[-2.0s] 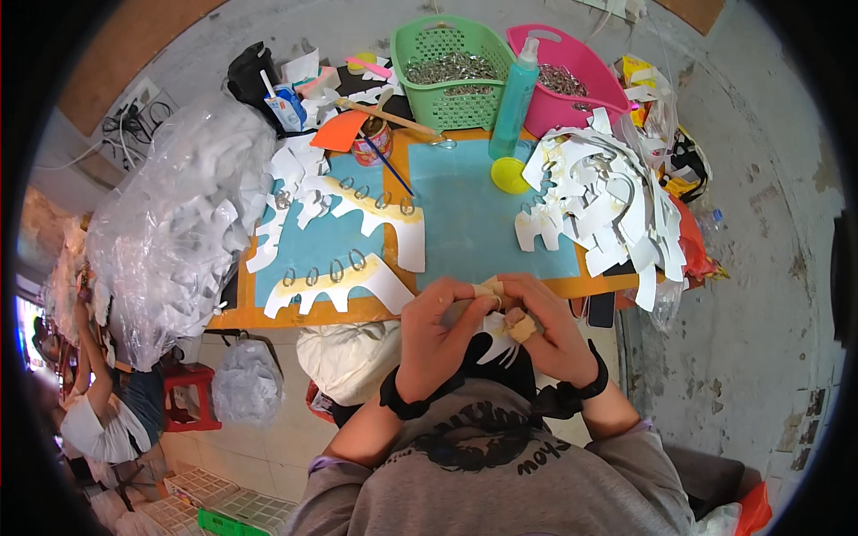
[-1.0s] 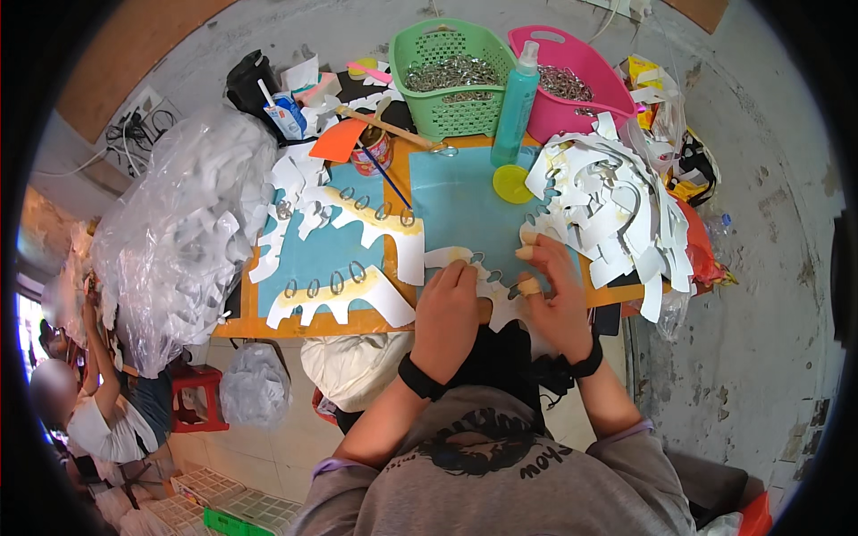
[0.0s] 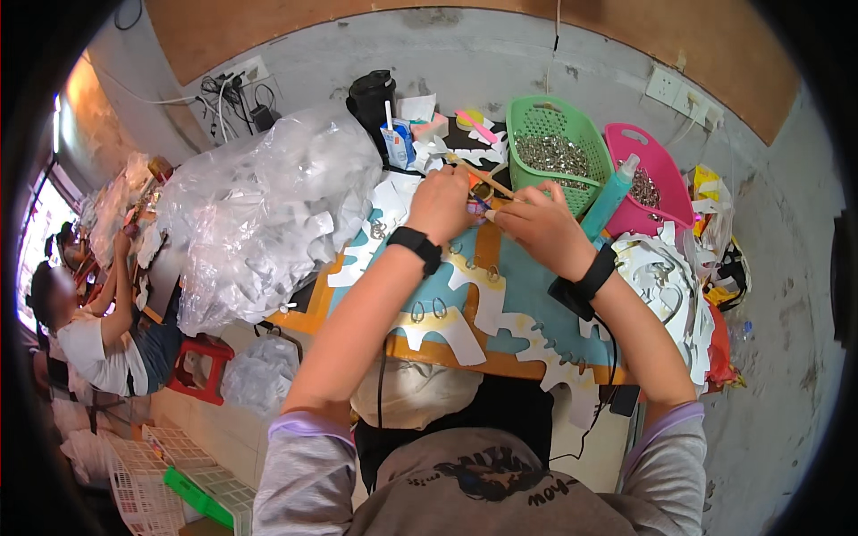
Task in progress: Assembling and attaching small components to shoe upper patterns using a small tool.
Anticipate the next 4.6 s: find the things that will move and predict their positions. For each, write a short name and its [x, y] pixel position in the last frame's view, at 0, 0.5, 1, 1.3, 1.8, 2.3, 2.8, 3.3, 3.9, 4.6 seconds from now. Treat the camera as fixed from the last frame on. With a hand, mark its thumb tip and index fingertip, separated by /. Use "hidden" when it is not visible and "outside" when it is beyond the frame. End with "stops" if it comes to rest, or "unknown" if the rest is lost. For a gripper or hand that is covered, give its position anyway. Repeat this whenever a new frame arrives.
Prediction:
thin blue glue brush: [493, 205] [517, 201] [504, 184] [497, 173] [533, 188] [625, 182] [624, 341] [600, 362] stops
flat wooden stick: [483, 177] [483, 177] [483, 177] [483, 177] [502, 187] stops
left hand: [473, 215]/[463, 187] [484, 209]/[471, 181] [485, 210]/[471, 184] [487, 210]/[471, 183] [487, 207]/[473, 182] [477, 207]/[470, 168] [530, 346]/[529, 341] [529, 337]/[526, 331] stops
right hand: [514, 229]/[502, 222] [551, 221]/[547, 208] [524, 183]/[521, 173] [501, 193]/[495, 187] [546, 184]/[543, 180] [688, 230]/[673, 202] [658, 355]/[655, 347] [623, 375]/[628, 358] [608, 383]/[612, 372] [609, 377]/[616, 370]

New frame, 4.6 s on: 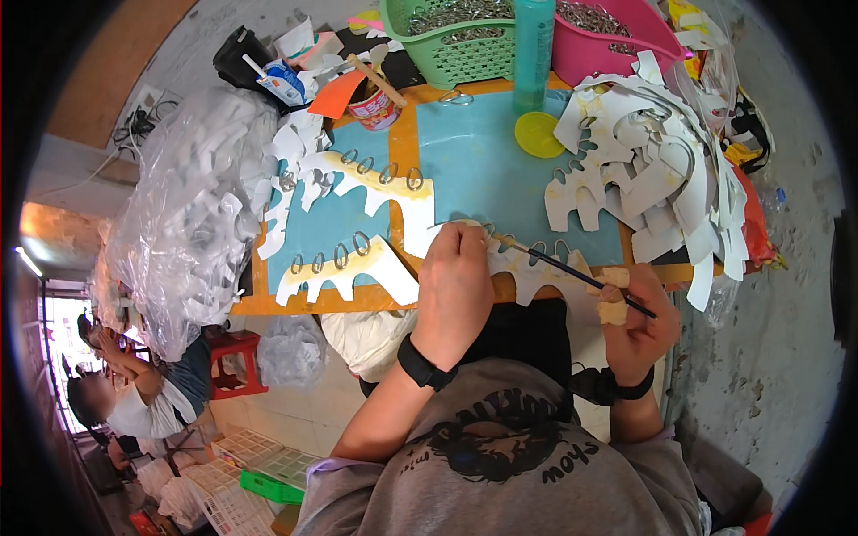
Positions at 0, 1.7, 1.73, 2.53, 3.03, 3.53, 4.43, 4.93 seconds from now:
thin blue glue brush: [574, 273] [561, 274] [560, 274] [571, 253] [576, 251] [569, 246] [593, 244] [593, 248]
left hand: [477, 243]/[478, 235] [475, 235]/[466, 215] [475, 235]/[466, 216] [481, 233]/[472, 216] [484, 233]/[473, 216] [484, 232]/[474, 217] [485, 236]/[474, 217] [486, 235]/[481, 222]
right hand: [603, 289]/[612, 278] [591, 293]/[604, 276] [589, 293]/[602, 276] [604, 264]/[610, 228] [616, 257]/[621, 222] [607, 259]/[609, 216] [642, 263]/[632, 249] [642, 259]/[632, 250]

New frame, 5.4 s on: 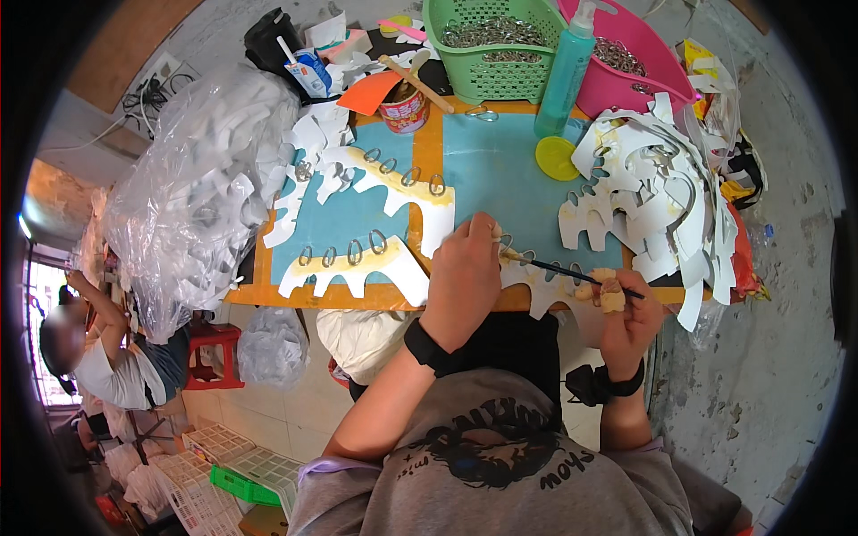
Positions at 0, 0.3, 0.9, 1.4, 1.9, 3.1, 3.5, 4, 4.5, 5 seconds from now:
white shoe upper piece with metal rings: [538, 283] [537, 282] [538, 282] [539, 283] [541, 281] [559, 284] [540, 279] [534, 276] stops
thin blue glue brush: [570, 273] [569, 275] [551, 289] [568, 270] [613, 228] [576, 185] [557, 198] [554, 186] stops
left hand: [490, 243]/[490, 232] [492, 242]/[490, 231] [492, 242]/[490, 231] [494, 242]/[490, 233] [487, 242]/[488, 223] [513, 259]/[507, 221] [487, 245]/[489, 228] [491, 248]/[491, 227] [489, 250]/[493, 231] [485, 275]/[504, 250]
right hand: [605, 289]/[603, 278] [595, 288]/[599, 279] [565, 304]/[575, 289] [586, 278]/[599, 263] [633, 271]/[636, 247] [616, 223]/[617, 220] [607, 224]/[598, 207] [541, 253]/[523, 240] [531, 256]/[520, 244] [553, 262]/[526, 252]

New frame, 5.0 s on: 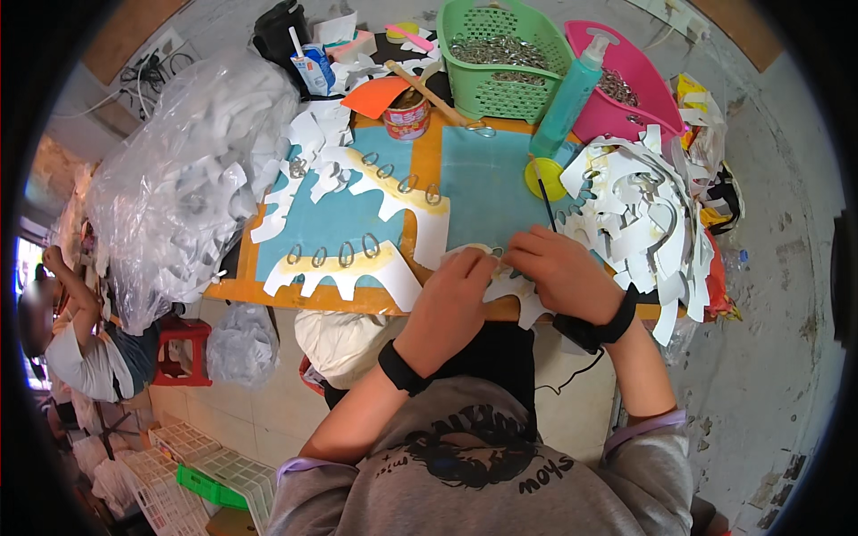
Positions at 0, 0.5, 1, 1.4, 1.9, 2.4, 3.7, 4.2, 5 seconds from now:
left hand: [474, 285]/[494, 262] [479, 301]/[488, 280] [480, 301]/[492, 280] [482, 311]/[493, 295] [463, 300]/[466, 265] [463, 295]/[472, 260] [462, 282]/[479, 244] [491, 304]/[499, 274] [494, 293]/[498, 264]
right hand: [538, 276]/[514, 265] [539, 280]/[514, 256] [528, 285]/[506, 248] [533, 289]/[517, 250] [535, 291]/[517, 248] [545, 290]/[547, 239] [547, 306]/[527, 258] [556, 299]/[547, 259] [579, 296]/[570, 260]

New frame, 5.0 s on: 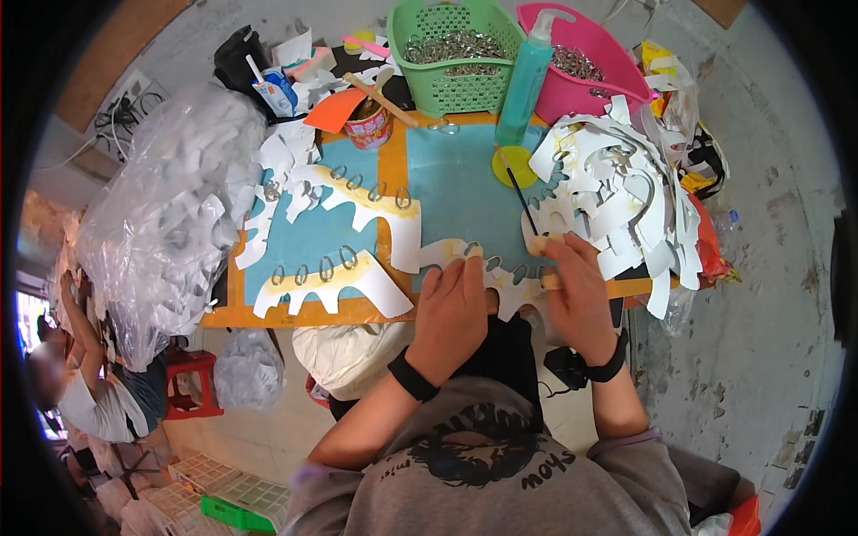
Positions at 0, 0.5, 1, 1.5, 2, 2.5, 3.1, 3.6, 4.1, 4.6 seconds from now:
white shoe upper piece with metal rings: [509, 284] [471, 291] [485, 301] [488, 301] [482, 309] [467, 338] [471, 324] [472, 332] [467, 329] [476, 324]
left hand: [476, 289]/[477, 259] [450, 319]/[435, 298] [477, 325]/[475, 310] [492, 347]/[490, 327] [477, 340]/[469, 319] [464, 341]/[466, 333] [469, 335]/[465, 341] [470, 334]/[469, 343] [469, 344]/[468, 350] [468, 327]/[462, 343]
right hand: [563, 281]/[548, 245] [510, 297]/[506, 268] [497, 340]/[498, 313] [496, 327]/[503, 324] [494, 329]/[487, 317] [484, 335]/[476, 333] [488, 353]/[493, 348] [486, 340]/[486, 340] [483, 352]/[476, 342] [485, 357]/[484, 339]

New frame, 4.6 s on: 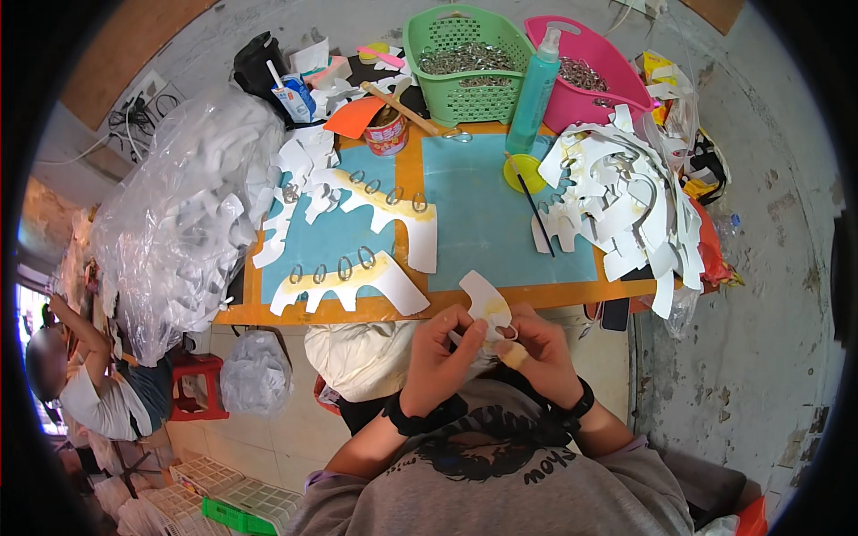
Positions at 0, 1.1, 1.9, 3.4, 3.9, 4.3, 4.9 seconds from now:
left hand: [482, 324]/[475, 340] [478, 311]/[484, 307] [480, 306]/[486, 309] [485, 306]/[491, 299] [494, 325]/[493, 317] [492, 313]/[490, 304] [499, 325]/[499, 320]
right hand: [498, 354]/[497, 336] [496, 350]/[504, 339] [496, 339]/[502, 333] [517, 331]/[514, 323] [519, 318]/[514, 310] [513, 325]/[512, 316] [517, 321]/[516, 324]

